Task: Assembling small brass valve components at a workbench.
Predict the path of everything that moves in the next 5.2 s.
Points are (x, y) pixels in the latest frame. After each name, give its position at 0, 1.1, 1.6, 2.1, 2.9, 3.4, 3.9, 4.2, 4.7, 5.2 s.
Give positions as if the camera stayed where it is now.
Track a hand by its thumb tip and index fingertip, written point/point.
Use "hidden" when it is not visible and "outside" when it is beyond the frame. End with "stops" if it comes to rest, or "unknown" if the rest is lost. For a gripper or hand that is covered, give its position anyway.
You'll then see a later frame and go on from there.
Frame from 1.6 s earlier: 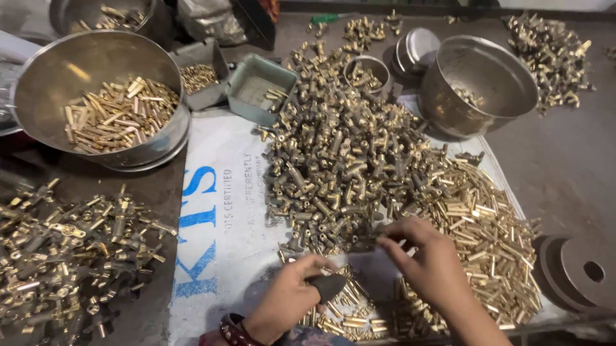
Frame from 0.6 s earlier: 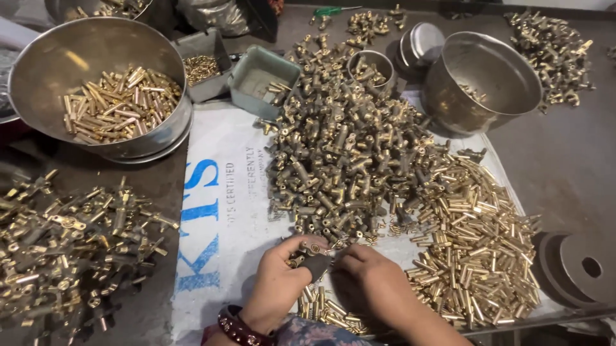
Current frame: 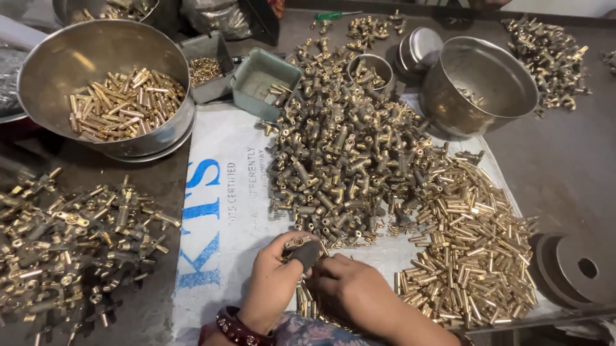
brass valve body: (299, 243) (309, 258) (320, 262) (325, 273) (318, 269) (310, 270) (305, 261) hidden hidden hidden
brass valve body: hidden hidden hidden hidden hidden hidden hidden hidden (319, 247) (273, 233)
left hand: (307, 257)/(317, 240) (324, 269)/(329, 257) (332, 275)/(337, 268) (341, 290)/(346, 281) (305, 263)/(323, 258) (307, 251)/(321, 259) (298, 250)/(311, 250) (90, 204)/(73, 194) (318, 269)/(328, 234) (288, 244)/(300, 225)
right hand: (323, 300)/(312, 285) (417, 222)/(418, 221) (389, 232)/(382, 208) (340, 272)/(339, 259) (370, 274)/(369, 262) (331, 272)/(332, 263) (331, 272)/(338, 263) (406, 229)/(415, 221) (401, 229)/(404, 217) (320, 287)/(317, 271)

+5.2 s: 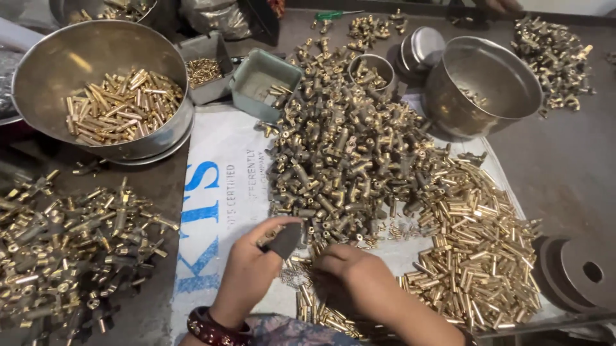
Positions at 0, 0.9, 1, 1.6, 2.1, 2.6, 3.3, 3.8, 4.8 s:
brass valve body: (272, 234) (273, 227) (274, 231) (297, 255) (242, 217) (251, 222) (307, 260) (324, 272) (314, 290)
left hand: (288, 245)/(301, 225) (277, 250)/(293, 221) (278, 253)/(294, 223) (299, 273)/(316, 253) (257, 235)/(269, 210) (264, 235)/(272, 214) (319, 276)/(326, 263) (337, 292)/(346, 284) (325, 265)/(332, 282)
right hand: (321, 288)/(317, 272) (311, 268)/(303, 250) (310, 264)/(305, 252) (308, 255)/(303, 241) (315, 248)/(314, 241) (281, 262)/(290, 250) (324, 248)/(320, 242) (337, 256)/(334, 250) (327, 279)/(328, 263)

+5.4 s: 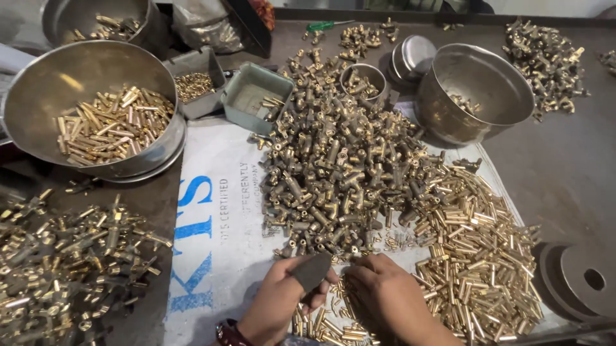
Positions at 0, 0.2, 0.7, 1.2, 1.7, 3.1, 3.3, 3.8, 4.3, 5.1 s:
brass valve body: hidden hidden hidden (355, 263) (332, 273) (309, 262) (283, 249) (327, 279) (321, 287) (314, 288)
left hand: (318, 265)/(330, 279) (306, 250)/(328, 287) (312, 263)/(330, 279) (325, 274)/(338, 287) (334, 297)/(338, 264) (320, 281)/(329, 262) (296, 265)/(305, 240) (331, 294)/(338, 282) (330, 302)/(337, 294) (313, 264)/(326, 290)
right hand: (355, 287)/(349, 271) (362, 288)/(350, 270) (335, 291)/(332, 281) (348, 280)/(353, 273) (358, 273)/(357, 253) (349, 265)/(339, 253) (328, 306)/(325, 292) (342, 277)/(336, 268) (332, 280)/(343, 279) (390, 242)/(386, 232)

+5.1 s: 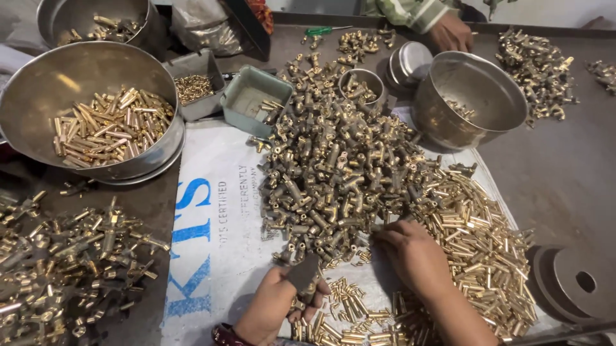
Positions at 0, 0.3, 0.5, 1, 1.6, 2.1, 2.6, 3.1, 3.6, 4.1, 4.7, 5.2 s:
brass valve body: hidden hidden hidden (368, 239) (334, 275) (321, 280) (318, 288) (319, 281) (324, 283) (319, 300) (307, 286) (298, 286)
left hand: (307, 265)/(321, 291) (293, 252)/(315, 282) (299, 261)/(316, 271) (320, 273)/(331, 298) (326, 299)/(327, 273) (322, 296)/(328, 272) (325, 304)/(334, 287) (327, 293)/(338, 284) (329, 299)/(335, 287) (321, 282)/(330, 289) (302, 270)/(317, 273) (294, 263)/(313, 267)
right hand: (383, 243)/(379, 233) (372, 247)/(370, 238) (325, 289)/(326, 278) (365, 254)/(367, 243) (362, 271)/(359, 254) (377, 243)/(376, 232) (329, 295)/(333, 284) (389, 225)/(398, 219) (345, 269)/(337, 268) (330, 294)/(338, 281) (377, 246)/(380, 234) (314, 279)/(314, 271)

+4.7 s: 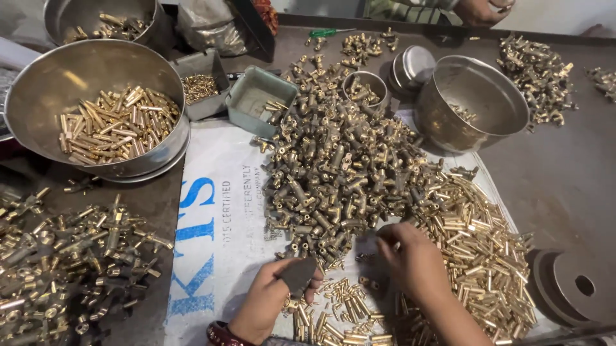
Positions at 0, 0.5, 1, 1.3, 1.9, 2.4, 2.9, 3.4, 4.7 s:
brass valve body: (308, 285) (298, 286) (303, 292) (305, 294) (300, 292) (314, 312) (308, 312) (298, 286) hidden
left hand: (303, 270)/(318, 273) (295, 262)/(314, 267) (297, 269)/(307, 269) (297, 272)/(307, 269) (298, 266)/(311, 269) (317, 275)/(337, 311) (316, 284)/(323, 299) (295, 261)/(314, 284) (303, 279)/(315, 286)
right hand: (379, 246)/(382, 235) (315, 279)/(316, 271) (320, 296)/(323, 286) (323, 301)/(324, 289) (326, 286)/(329, 275) (322, 299)/(325, 300) (317, 303)/(324, 290) (388, 239)/(388, 229) (321, 305)/(325, 298)

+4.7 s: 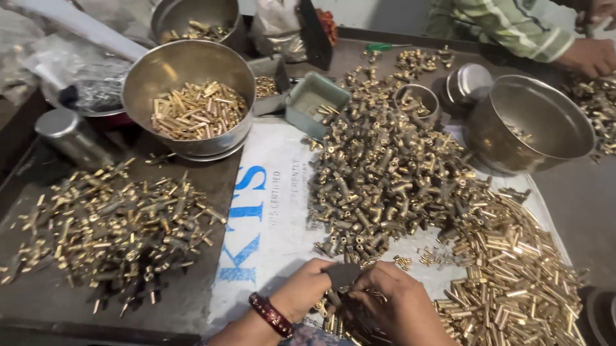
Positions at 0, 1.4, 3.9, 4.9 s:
large steel bowl of brass pins: (189, 98) (189, 98) (196, 66) (198, 81)
pile of assembled brass valves: (116, 231) (40, 218) (77, 198) (77, 198)
left hand: (344, 273)/(354, 281) (126, 207)/(139, 178) (182, 125)/(196, 117) (358, 276)/(373, 255)
right hand: (360, 297)/(365, 291) (451, 276)/(456, 283) unknown

